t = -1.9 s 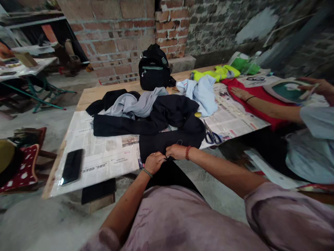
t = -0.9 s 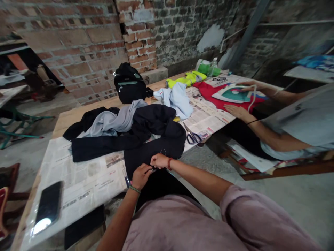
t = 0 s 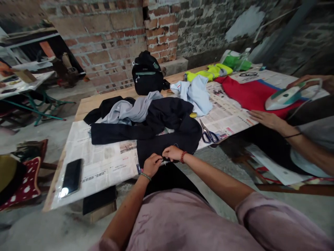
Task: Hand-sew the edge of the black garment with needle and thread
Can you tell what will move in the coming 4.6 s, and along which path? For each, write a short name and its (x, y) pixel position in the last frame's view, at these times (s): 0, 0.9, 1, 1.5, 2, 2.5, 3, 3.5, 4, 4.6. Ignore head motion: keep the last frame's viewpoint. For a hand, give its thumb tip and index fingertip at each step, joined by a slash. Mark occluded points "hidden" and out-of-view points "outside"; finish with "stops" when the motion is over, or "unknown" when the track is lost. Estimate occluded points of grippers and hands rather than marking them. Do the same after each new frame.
sewing needle with thread: (164, 160) (166, 162) (166, 162) (165, 164) (166, 164) (171, 166) (187, 142) (204, 130) (219, 130) (215, 134)
right hand: (165, 154)/(163, 156) (167, 165)/(166, 167) (168, 166)/(167, 167) (165, 165)/(166, 167) (168, 167)/(167, 167) (174, 169)/(174, 171) (189, 143)/(191, 144) (208, 128)/(212, 130) (223, 127)/(226, 129) (219, 132)/(224, 134)

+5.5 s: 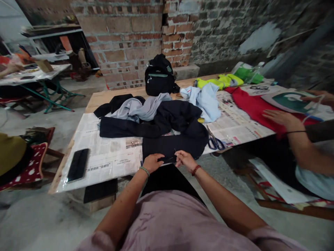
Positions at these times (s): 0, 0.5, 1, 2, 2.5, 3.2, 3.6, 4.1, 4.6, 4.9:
sewing needle with thread: (175, 152) (174, 155) (166, 161) (164, 161) (163, 161) (163, 163) (163, 160) (164, 156) stops
right hand: (176, 154)/(176, 155) (175, 158)/(174, 160) (169, 164)/(168, 166) (166, 162)/(165, 166) (164, 161)/(164, 165) (164, 163)/(164, 168) (164, 161)/(164, 165) (173, 147)/(173, 147) (164, 155)/(163, 156) (164, 155)/(164, 155)

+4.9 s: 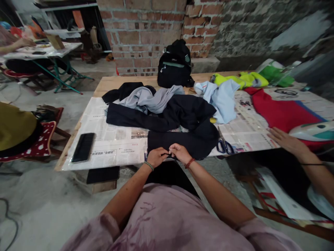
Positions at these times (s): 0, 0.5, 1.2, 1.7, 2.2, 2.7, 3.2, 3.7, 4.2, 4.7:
sewing needle with thread: (170, 153) (170, 153) (170, 153) (177, 142) (172, 146) (194, 131) (184, 143) (191, 141) (192, 139) (192, 139)
left hand: (167, 155)/(170, 154) (167, 154)/(170, 153) (167, 155)/(169, 154) (167, 157)/(170, 156) (167, 158)/(169, 156) (167, 157)/(169, 156) (167, 157)/(170, 156) (164, 157)/(165, 157) (163, 151)/(159, 153) (161, 156)/(164, 147)
right hand: (170, 150)/(169, 150) (170, 148)/(170, 147) (170, 150)/(170, 149) (176, 140)/(177, 140) (173, 146)/(169, 146) (196, 132)/(191, 130) (188, 143)/(184, 142) (194, 143)/(189, 141) (197, 139)/(193, 138) (197, 139)/(193, 138)

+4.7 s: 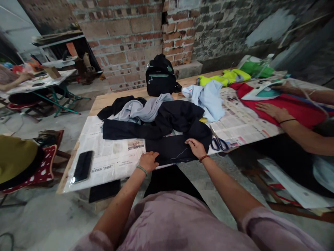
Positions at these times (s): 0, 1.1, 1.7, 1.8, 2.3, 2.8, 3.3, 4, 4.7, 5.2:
sewing needle with thread: (185, 142) (169, 148) (168, 158) (169, 157) (168, 159) stops
left hand: (158, 164)/(159, 154) (164, 162)/(165, 162) stops
right hand: (189, 141)/(186, 142) (171, 151)/(169, 150) (170, 158)/(168, 159) (171, 157)/(168, 159) (170, 159)/(167, 161) (168, 159)/(167, 162) (169, 157)/(168, 160) (169, 157)/(168, 159) (168, 157)/(168, 160) (168, 159)/(167, 162)

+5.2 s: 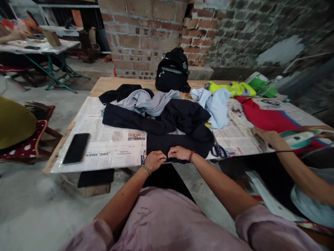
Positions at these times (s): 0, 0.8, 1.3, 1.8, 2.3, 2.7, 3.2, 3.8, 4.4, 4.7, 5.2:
sewing needle with thread: (168, 156) (167, 157) (168, 153) (166, 153) (168, 148) (168, 162) stops
right hand: (170, 156)/(168, 159) (169, 156)/(167, 160) (170, 153)/(166, 151) (166, 152)/(167, 154) (171, 146)/(169, 148) (168, 166)/(166, 167) (167, 164)/(167, 166) stops

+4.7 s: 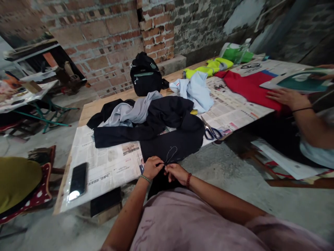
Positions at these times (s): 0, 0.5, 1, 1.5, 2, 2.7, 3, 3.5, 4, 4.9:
sewing needle with thread: (165, 165) (165, 165) (165, 164) (165, 164) (172, 163) (168, 136) (178, 127) (190, 120) (188, 118) (184, 140)
right hand: (164, 168)/(166, 171) (165, 167)/(166, 169) (166, 167)/(166, 168) (165, 167)/(166, 167) (174, 163)/(173, 166) (170, 137)/(173, 140) (181, 128)/(184, 132) (195, 119)/(197, 123) (193, 118)/(194, 120) (186, 135)/(188, 136)

